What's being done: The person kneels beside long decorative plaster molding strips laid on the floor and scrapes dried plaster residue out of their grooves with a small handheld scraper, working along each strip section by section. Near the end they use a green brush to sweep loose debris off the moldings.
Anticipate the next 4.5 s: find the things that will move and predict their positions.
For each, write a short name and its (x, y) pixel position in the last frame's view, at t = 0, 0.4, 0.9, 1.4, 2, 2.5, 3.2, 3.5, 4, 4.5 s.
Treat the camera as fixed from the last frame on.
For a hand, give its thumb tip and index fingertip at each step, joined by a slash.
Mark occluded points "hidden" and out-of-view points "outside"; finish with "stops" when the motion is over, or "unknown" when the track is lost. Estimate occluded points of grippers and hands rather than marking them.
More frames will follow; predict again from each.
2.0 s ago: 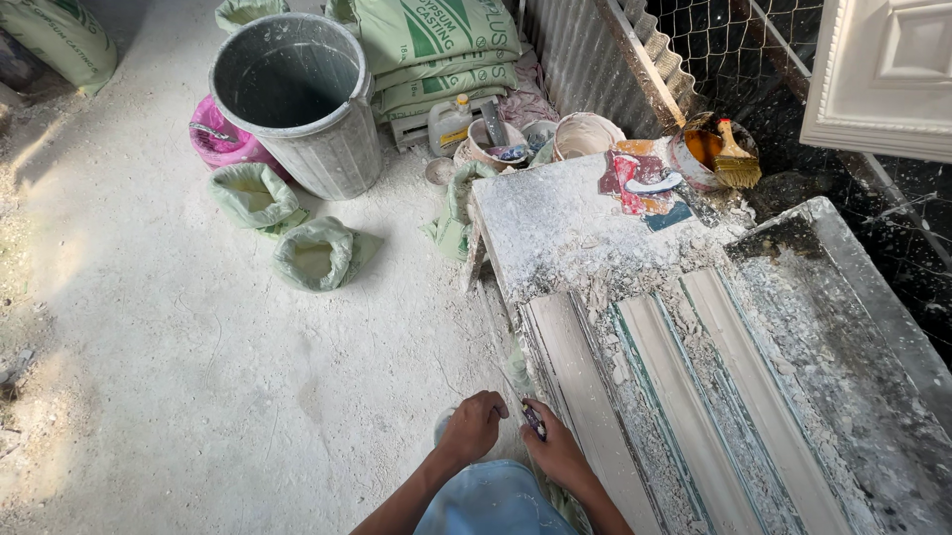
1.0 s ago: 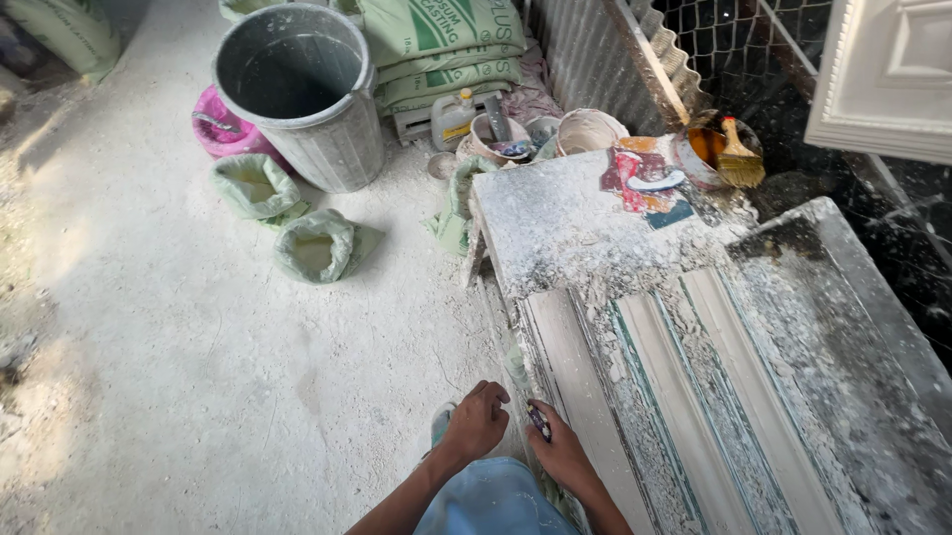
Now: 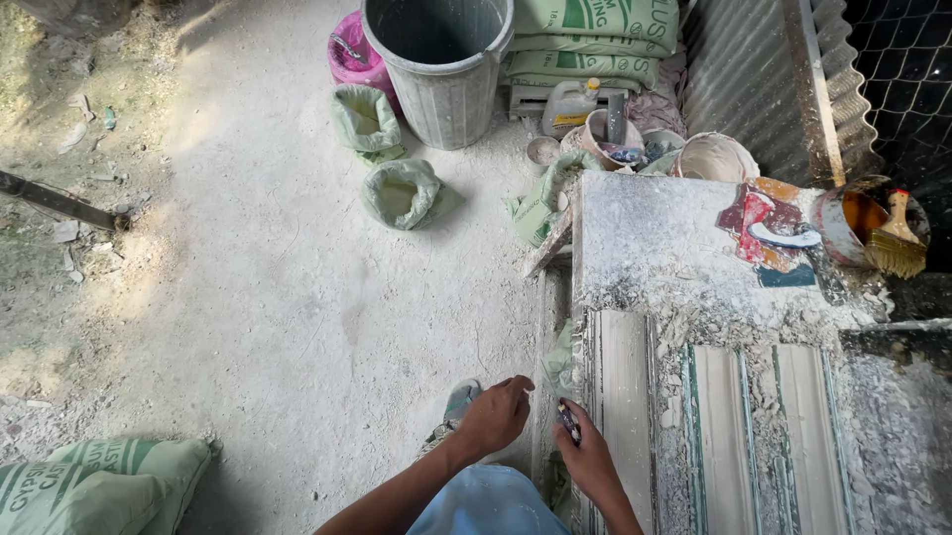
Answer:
small scraper with dark handle: (568, 421) (581, 424) (584, 449) (579, 414) (577, 460) (553, 346) (554, 331) (591, 320) (592, 396) (591, 435)
left hand: (523, 400)/(528, 387) (552, 414)/(580, 385) (564, 438)/(577, 413) (566, 399)/(575, 371) (564, 440)/(577, 418) (548, 364)/(549, 329) (540, 337)/(555, 333) (586, 313)/(597, 321) (599, 386)/(594, 390) (592, 409)/(594, 424)
right hand: (556, 425)/(565, 401) (572, 429)/(586, 405) (574, 455)/(591, 434) (567, 413)/(586, 395) (565, 451)/(585, 436) (537, 365)/(560, 360) (525, 532)/outside outside outside outside

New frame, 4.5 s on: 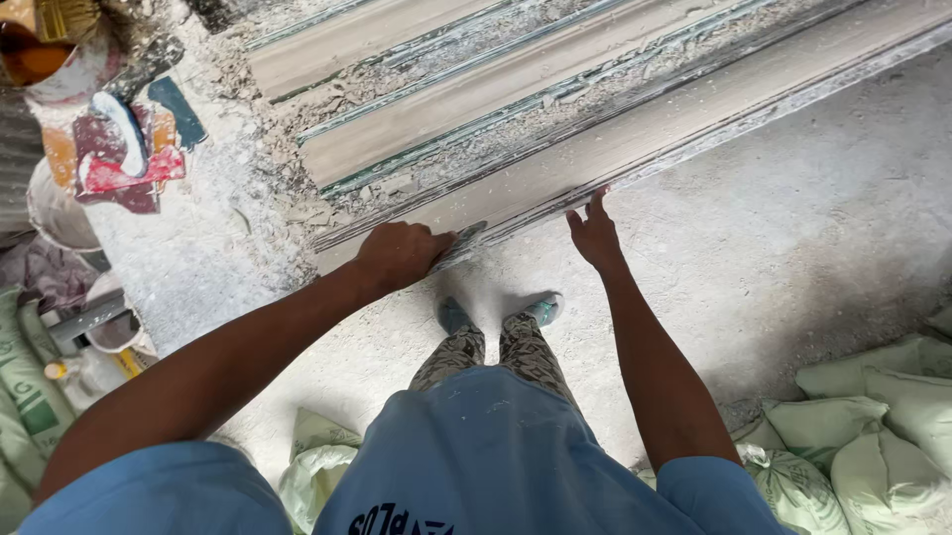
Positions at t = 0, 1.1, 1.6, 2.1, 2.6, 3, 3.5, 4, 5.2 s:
small scraper with dark handle: (461, 239) (536, 203) (381, 295) (542, 214) (542, 199) (501, 230) (689, 151) (555, 197) (571, 200)
left hand: (438, 252)/(449, 238) (517, 213)/(527, 200) (337, 326)/(367, 295) (525, 231)/(519, 230) (529, 214)/(536, 207) (474, 237)/(495, 222) (651, 172)/(647, 174) (547, 213)/(546, 197) (520, 222)/(560, 197)
right hand: (564, 206)/(607, 176) (581, 197)/(605, 166) (586, 208)/(611, 169) (628, 232)/(654, 200) (592, 202)/(609, 175) (627, 215)/(644, 191) (699, 153)/(725, 128) (705, 143)/(735, 119) (702, 161)/(726, 128)

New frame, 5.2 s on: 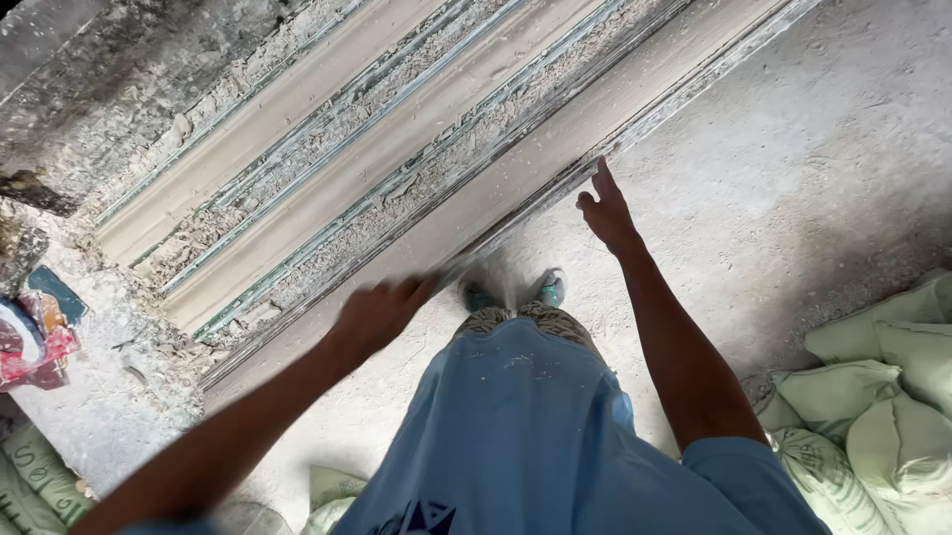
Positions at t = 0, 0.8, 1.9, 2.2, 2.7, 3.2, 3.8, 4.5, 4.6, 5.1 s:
small scraper with dark handle: (446, 273) (520, 225) (535, 190) (590, 159) (617, 149) (530, 213) (517, 203) (567, 161) (586, 146) (700, 73)
left hand: (400, 308)/(432, 274) (474, 259)/(501, 227) (532, 207)/(520, 187) (562, 174)/(574, 147) (580, 182)/(600, 160) (490, 251)/(513, 222) (495, 227)/(500, 207) (548, 175)/(555, 159) (569, 162)/(573, 146) (693, 89)/(686, 68)
right hand: (579, 196)/(601, 152) (640, 211)/(639, 202) (668, 99)/(726, 50) (672, 90)/(733, 35) (664, 129)/(688, 90) (699, 162)/(692, 167) (682, 104)/(701, 70) (695, 77)/(738, 24) (699, 95)/(713, 57) (782, 33)/outside

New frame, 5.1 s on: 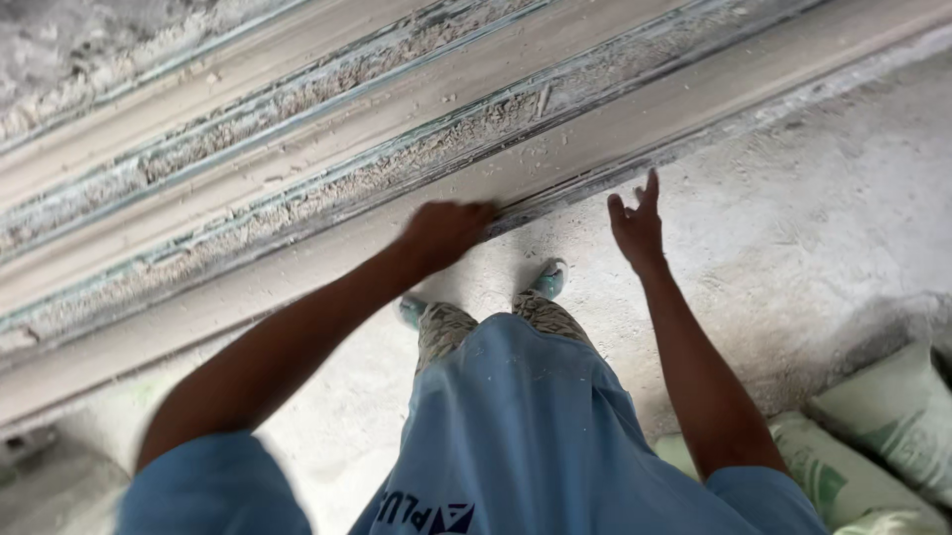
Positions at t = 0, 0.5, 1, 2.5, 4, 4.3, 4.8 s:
small scraper with dark handle: (501, 217) (501, 224) (480, 216) (567, 195) (610, 162) (601, 169) (611, 156)
left hand: (488, 232)/(493, 207) (449, 250)/(470, 228) (458, 232)/(467, 217) (525, 216)/(541, 191) (593, 171)/(574, 168) (584, 180)/(574, 176) (598, 163)/(579, 160)
right hand: (609, 191)/(658, 162) (603, 186)/(654, 151) (626, 184)/(651, 152) (630, 198)/(660, 149) (741, 120)/(811, 79) (746, 117)/(810, 83) (747, 113)/(814, 74)

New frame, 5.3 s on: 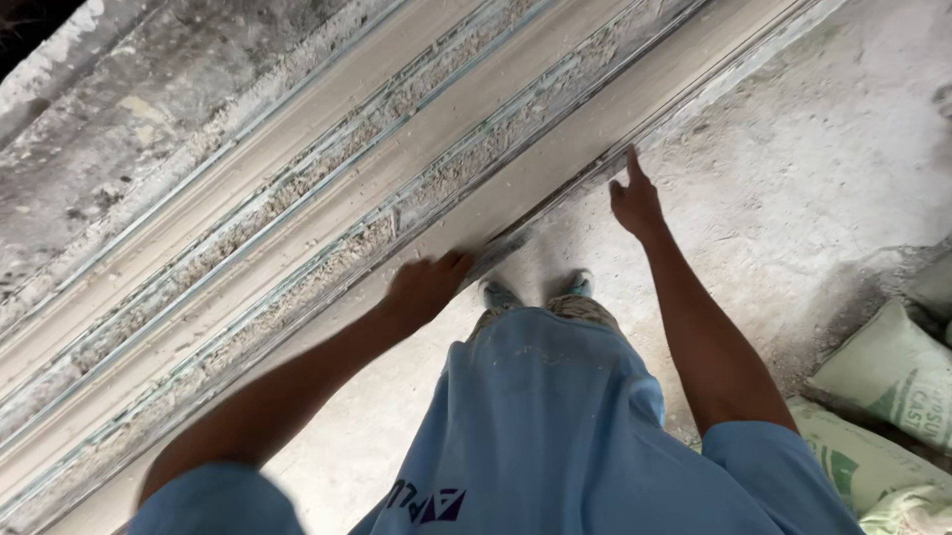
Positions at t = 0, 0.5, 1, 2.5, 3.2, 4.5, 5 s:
small scraper with dark handle: (494, 251) (517, 233) (555, 205) (657, 110) (612, 152) (657, 113) (667, 105)
left hand: (447, 281)/(466, 257) (467, 272)/(497, 244) (511, 231)/(536, 208) (629, 143)/(631, 123) (591, 173)/(595, 148) (635, 133)/(636, 120) (642, 123)/(646, 109)
right hand: (608, 179)/(632, 137) (628, 186)/(621, 130) (659, 155)/(659, 166) (690, 95)/(732, 38) (686, 96)/(753, 50) (770, 40)/outside (770, 41)/outside

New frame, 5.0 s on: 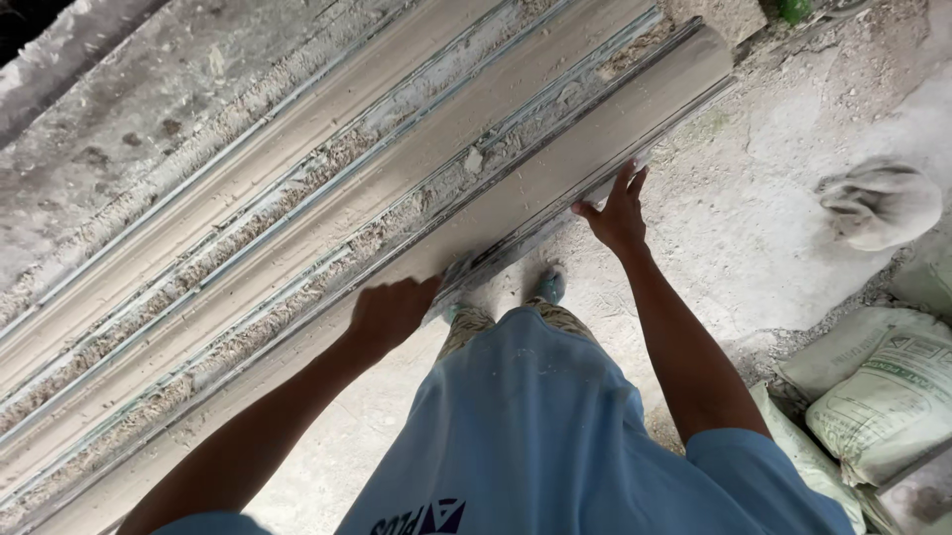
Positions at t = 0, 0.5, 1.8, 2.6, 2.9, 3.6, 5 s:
small scraper with dark handle: (455, 275) (477, 261) (579, 183) (439, 306) (501, 254) (642, 158) (689, 111)
left hand: (426, 294)/(436, 276) (452, 279)/(466, 254) (558, 204)/(559, 193) (394, 338)/(418, 312) (447, 289)/(477, 257) (613, 183)/(624, 164) (647, 142)/(662, 121)
right hand: (569, 203)/(638, 152) (568, 204)/(638, 153) (567, 210)/(628, 159) (568, 204)/(635, 155) (596, 193)/(642, 151) (655, 179)/(640, 173) (680, 126)/(659, 127)

